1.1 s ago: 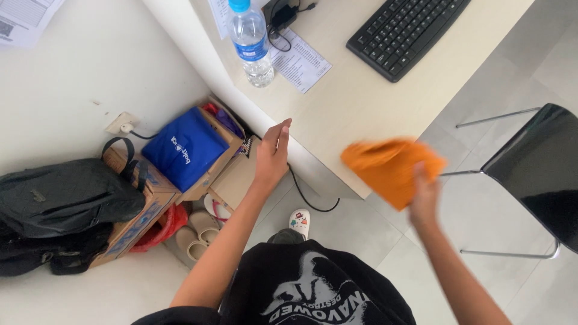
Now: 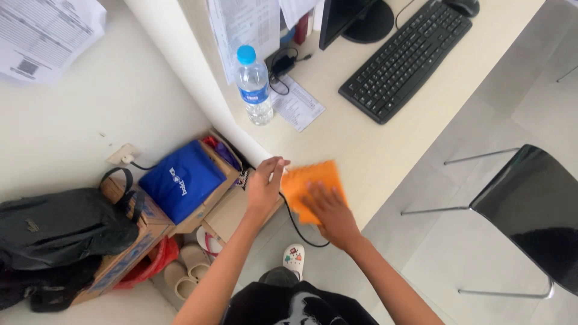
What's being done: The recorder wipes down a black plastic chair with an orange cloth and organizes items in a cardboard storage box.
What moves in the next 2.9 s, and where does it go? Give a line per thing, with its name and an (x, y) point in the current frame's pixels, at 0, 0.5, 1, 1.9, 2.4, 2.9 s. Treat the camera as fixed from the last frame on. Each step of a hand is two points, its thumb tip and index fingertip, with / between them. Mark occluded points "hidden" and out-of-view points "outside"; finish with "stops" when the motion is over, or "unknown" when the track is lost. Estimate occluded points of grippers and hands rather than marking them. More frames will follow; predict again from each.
orange cloth: (312, 185) (330, 208) outside outside outside outside
black plastic chair: (544, 217) (544, 217) (544, 217) outside outside outside
left hand: (279, 162)/(283, 161) (316, 177)/(314, 173) (459, 247)/(446, 254) (478, 305)/(460, 304) (411, 286)/(391, 276) (384, 271)/(362, 248)
right hand: (320, 215)/(310, 185) (327, 243)/(317, 214) outside outside outside outside

